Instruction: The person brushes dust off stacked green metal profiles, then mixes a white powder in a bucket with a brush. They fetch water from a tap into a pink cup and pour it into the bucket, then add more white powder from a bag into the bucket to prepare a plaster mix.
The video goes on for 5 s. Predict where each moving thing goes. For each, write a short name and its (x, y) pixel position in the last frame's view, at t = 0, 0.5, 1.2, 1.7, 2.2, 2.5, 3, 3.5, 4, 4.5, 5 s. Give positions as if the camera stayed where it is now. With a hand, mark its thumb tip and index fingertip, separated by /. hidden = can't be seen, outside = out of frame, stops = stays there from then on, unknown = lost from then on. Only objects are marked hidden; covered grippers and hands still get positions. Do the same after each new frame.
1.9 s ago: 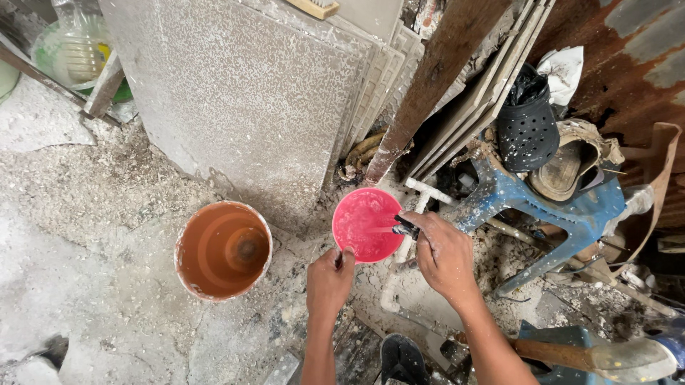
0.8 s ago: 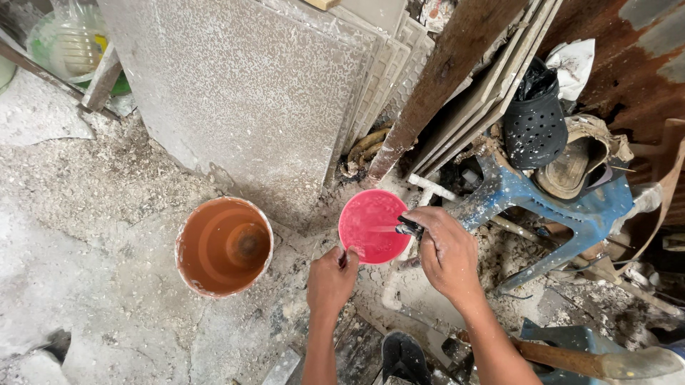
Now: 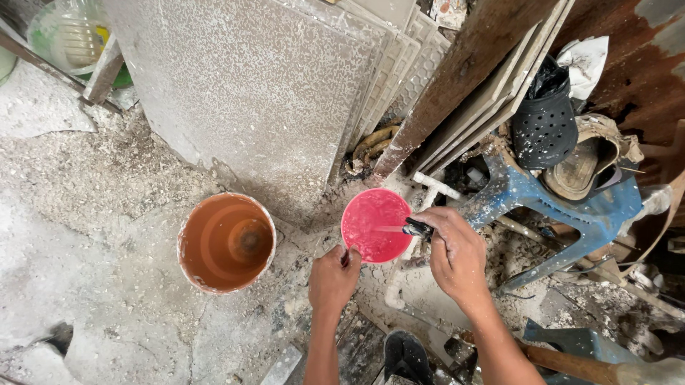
pink plastic cup with handle: (377, 225) (377, 226) (319, 242) (214, 277) (182, 292) (169, 289) (191, 263) (326, 207) (395, 225) (394, 226) (380, 220)
black tap lever: (417, 225) (421, 237) (427, 243) (427, 243) (427, 243) (427, 243) (427, 243) (427, 243) (423, 218) stops
left hand: (355, 249)/(349, 267) (355, 252)/(350, 266) (302, 273)/(299, 292) (227, 305)/(227, 321) (201, 314)/(201, 336) (192, 306)/(191, 321) (225, 289)/(214, 289) (321, 244)/(311, 242) (384, 260)/(370, 256) (375, 249)/(368, 266) (366, 243)/(353, 260)
right hand: (443, 233)/(417, 216) (447, 241)/(421, 235) (414, 322)/(415, 310) (282, 249)/(292, 241) (270, 240)/(269, 241) (271, 242)/(278, 237) (298, 248)/(296, 235) (450, 273)/(439, 266) (418, 225)/(423, 202) (433, 216)/(427, 203) (437, 226)/(421, 209)

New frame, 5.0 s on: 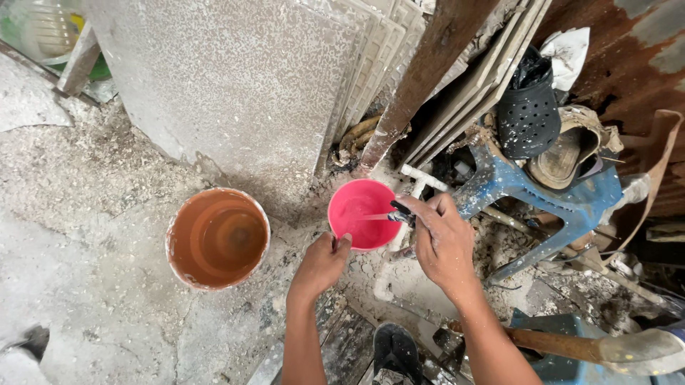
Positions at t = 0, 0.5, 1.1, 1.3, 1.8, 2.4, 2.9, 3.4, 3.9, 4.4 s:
pink plastic cup with handle: (364, 214) (360, 208) (374, 214) (371, 213) (363, 209) (362, 211) (362, 212) (364, 213) (363, 214) (313, 217)
black tap lever: (401, 207) (403, 209) (405, 210) (405, 208) (407, 207) (409, 209) (410, 209) (410, 219) (423, 224) (430, 238)
left hand: (349, 236)/(337, 254) (342, 238)/(336, 252) (352, 244)/(343, 254) (348, 242)/(341, 253) (343, 240)/(339, 252) (343, 241)/(338, 252) (342, 244)/(338, 255) (343, 245)/(337, 255) (342, 245)/(338, 256) (304, 257)/(299, 264)
right hand: (419, 217)/(402, 199) (421, 218)/(401, 199) (423, 218)/(403, 199) (426, 218)/(404, 199) (428, 216)/(405, 198) (430, 218)/(407, 198) (432, 216)/(409, 199) (433, 220)/(406, 212) (445, 234)/(429, 244) (391, 293)/(388, 305)

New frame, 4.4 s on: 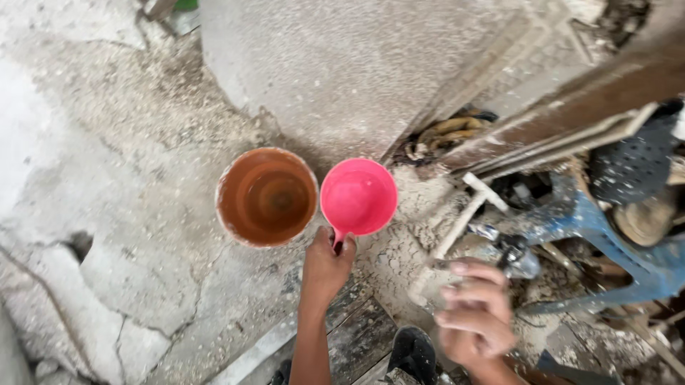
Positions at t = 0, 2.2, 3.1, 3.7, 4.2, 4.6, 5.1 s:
pink plastic cup with handle: (359, 197) outside outside outside hidden hidden hidden
orange plastic bucket: (268, 197) (268, 197) (229, 257) hidden hidden hidden hidden
left hand: (349, 236)/(340, 242) (407, 13)/outside (176, 289)/(186, 291) unknown
right hand: (446, 303)/(437, 314) (375, 256)/(366, 249) (282, 216)/(293, 210) unknown

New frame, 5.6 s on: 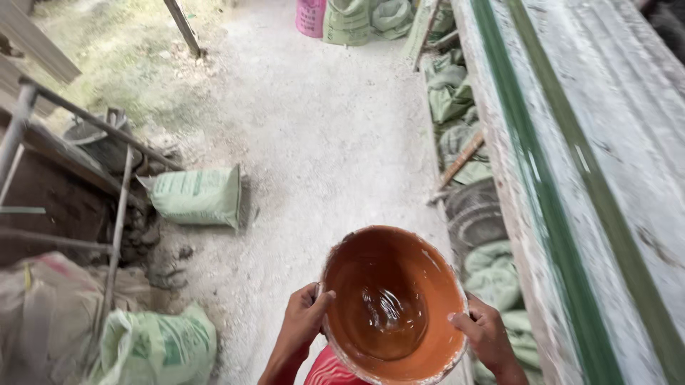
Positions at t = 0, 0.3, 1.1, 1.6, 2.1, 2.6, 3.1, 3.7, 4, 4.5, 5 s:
orange plastic bucket: (393, 305) (387, 157) (335, 8) outside outside outside (367, 53) (366, 63) (360, 43) stops
left hand: (330, 292)/(329, 304) (336, 149)/(337, 160) (301, 19)/(299, 24) outside outside outside (345, 65)/(346, 68) (356, 59)/(357, 64) (344, 47)/(346, 51) (345, 4)/outside (345, 2)/outside
right hand: (454, 316)/(446, 311) (435, 187)/(432, 185) (373, 29)/(370, 34) outside outside (375, 8)/(378, 13) (380, 67)/(385, 72) (380, 86)/(382, 90) (382, 64)/(387, 67) (358, 39)/(361, 39) (355, 40)/(357, 35)

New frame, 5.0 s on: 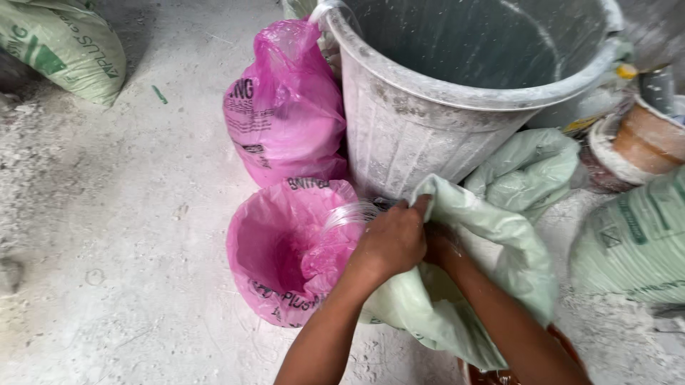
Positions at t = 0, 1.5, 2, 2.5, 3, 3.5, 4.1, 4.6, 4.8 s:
open light green sack of white powder: (460, 273) (468, 286) (475, 298) (464, 290) (463, 287) (460, 296) (460, 297) (453, 280) (449, 252)
left hand: (414, 233)/(421, 197) (417, 249)/(429, 209) (444, 247)/(449, 211) (437, 238)/(437, 211) (451, 229)/(434, 209) (484, 259)/(476, 225) (490, 269)/(486, 249) (431, 249)/(427, 221) (395, 207)/(400, 181)
right hand: (407, 244)/(404, 223) (431, 270)/(430, 251) (436, 322)/(434, 306) (407, 274)/(413, 260) (402, 275)/(409, 264) (529, 347)/(534, 322) (513, 354)/(515, 342) (516, 288)/(524, 297) (528, 226)/(535, 239)

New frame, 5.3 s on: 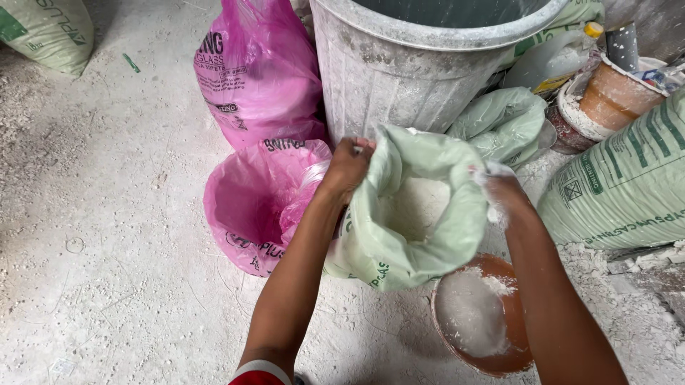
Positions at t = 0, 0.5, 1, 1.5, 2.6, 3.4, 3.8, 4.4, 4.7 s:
open light green sack of white powder: (412, 209) (414, 218) (413, 219) (414, 220) (426, 220) (428, 238) (425, 236) (415, 242) (415, 242)
left hand: (371, 142)/(369, 143) (340, 171)/(315, 171) (352, 184)/(357, 184) (361, 234)/(360, 224) (373, 213)/(365, 183) (386, 213)/(378, 183) (407, 199)/(383, 165) (434, 225)/(425, 191) (389, 227)/(388, 196)
right hand: (477, 172)/(484, 184) (501, 184)/(503, 190) (482, 175)/(471, 178) (469, 217)/(470, 217) (407, 201)/(412, 194) (398, 268)/(396, 267) (391, 234)/(386, 224) (485, 302)/(481, 293) (501, 303)/(496, 300)

